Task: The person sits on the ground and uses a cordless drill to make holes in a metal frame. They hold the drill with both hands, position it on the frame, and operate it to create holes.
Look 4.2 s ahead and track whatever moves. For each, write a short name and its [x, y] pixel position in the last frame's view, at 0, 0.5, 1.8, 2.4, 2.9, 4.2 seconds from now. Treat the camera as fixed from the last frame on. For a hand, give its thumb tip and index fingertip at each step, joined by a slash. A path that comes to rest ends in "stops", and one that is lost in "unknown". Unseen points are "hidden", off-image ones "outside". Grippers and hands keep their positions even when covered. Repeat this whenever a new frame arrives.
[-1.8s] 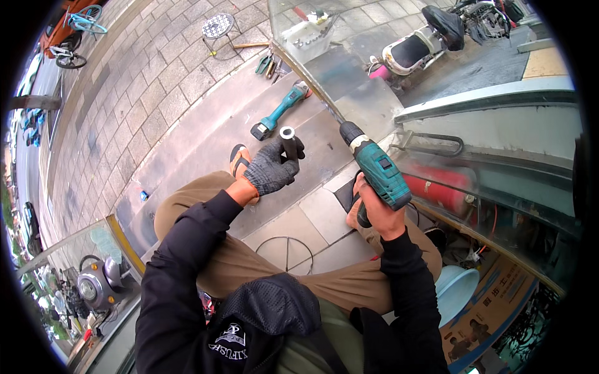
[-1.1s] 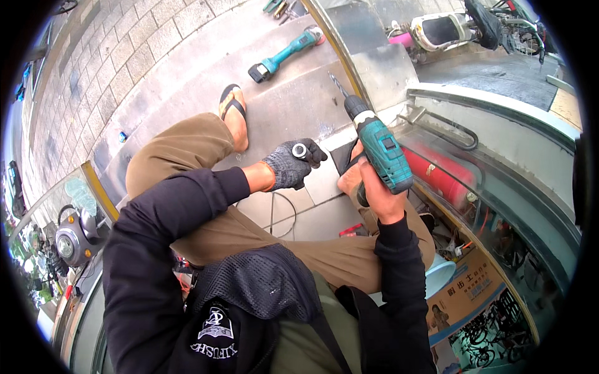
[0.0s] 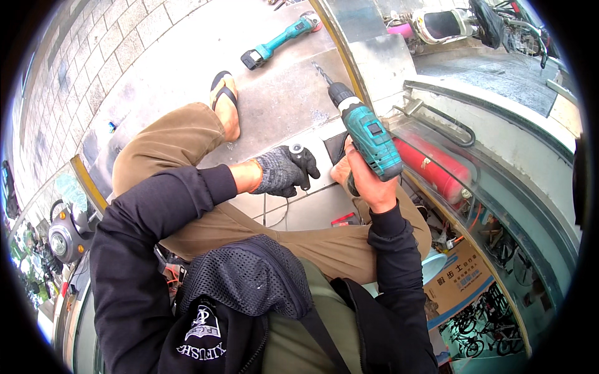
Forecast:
teal cordless drill: [368, 135] [368, 136] [368, 138] [370, 138] [369, 138] [381, 167]
short dark metal tube: [300, 166] [300, 163] [301, 164] [303, 165] [301, 166] [287, 122]
left hand: [305, 184]/[313, 176] [301, 184]/[308, 177] [295, 165]/[307, 162] [294, 174]/[310, 171] [299, 188]/[303, 184] [298, 141]/[306, 140]
right hand: [351, 148]/[352, 144] [352, 149]/[353, 143] [351, 153]/[352, 140] [353, 153]/[355, 141] [351, 152]/[354, 141] [369, 188]/[371, 155]

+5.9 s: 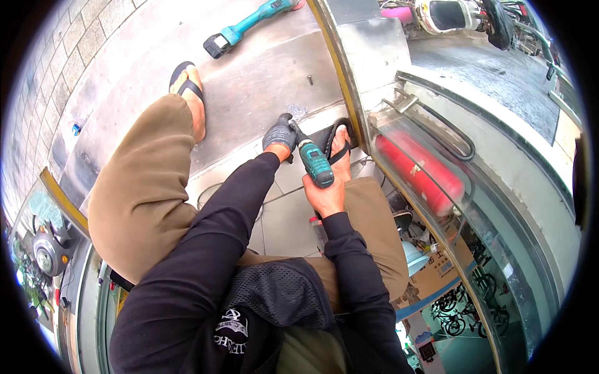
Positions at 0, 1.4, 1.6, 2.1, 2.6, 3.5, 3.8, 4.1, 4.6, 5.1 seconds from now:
teal cordless drill: [314, 161] [316, 150] [313, 151] [322, 155] [332, 150] stops
short dark metal tube: [289, 134] [301, 133] stops
left hand: [294, 127]/[288, 118] [308, 236]/[305, 203] [305, 239]/[302, 209] [321, 207]/[297, 177] [324, 215]/[301, 188] [318, 213]/[298, 189] [320, 215]/[301, 193] [320, 217]/[298, 193] [325, 208]/[301, 184] [319, 206]/[293, 186]
right hand: [307, 178]/[315, 172] [307, 163]/[314, 159] [306, 167]/[315, 163] [310, 164]/[316, 164] [319, 161]/[323, 149] [317, 156]/[324, 148] [317, 158]/[323, 152] [317, 159]/[321, 153] [320, 158]/[322, 152] [313, 158]/[316, 155]

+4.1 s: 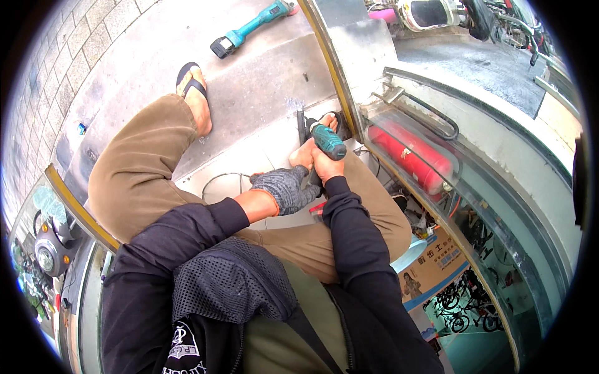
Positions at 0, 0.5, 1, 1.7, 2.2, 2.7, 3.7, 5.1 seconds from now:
left hand: [318, 192]/[298, 174] [323, 183]/[300, 165] [317, 183]/[293, 169] [317, 156]/[292, 141] [343, 155]/[329, 124] [343, 150]/[329, 120] [338, 161]/[319, 136] [341, 161]/[324, 136]
right hand: [314, 146]/[317, 141] [316, 145]/[318, 141] [310, 146]/[313, 144] [310, 140]/[311, 142] [304, 155]/[313, 142] [306, 152]/[314, 137] [306, 165]/[316, 156] [310, 159]/[317, 148]

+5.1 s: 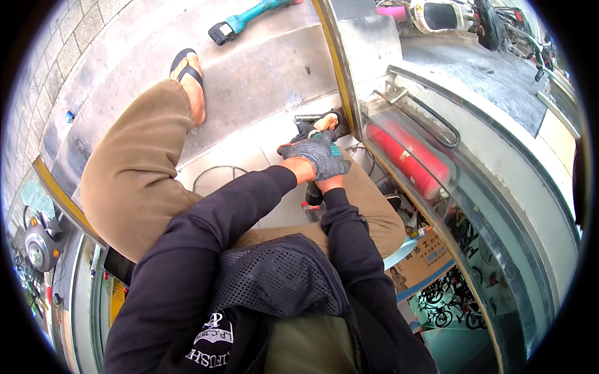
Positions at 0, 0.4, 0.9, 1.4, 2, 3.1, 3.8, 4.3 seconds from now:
teal cordless drill: [328, 146] [328, 139] [327, 130] [323, 134] [337, 139] [345, 153] [338, 140] [349, 142]
short dark metal tube: [311, 118] [313, 113] [318, 105] [317, 101] [311, 98] [315, 104] stops
left hand: [342, 161]/[325, 133] [339, 157]/[327, 126] [339, 148]/[328, 121] [338, 150]/[322, 118] [332, 138]/[321, 127] [305, 92]/[305, 86] stops
right hand: [308, 155]/[316, 144] [306, 147]/[314, 137] [307, 140]/[313, 131] [304, 142]/[313, 130] [319, 136]/[322, 128] [326, 156]/[328, 156] [326, 149]/[327, 150] [334, 150]/[335, 152]

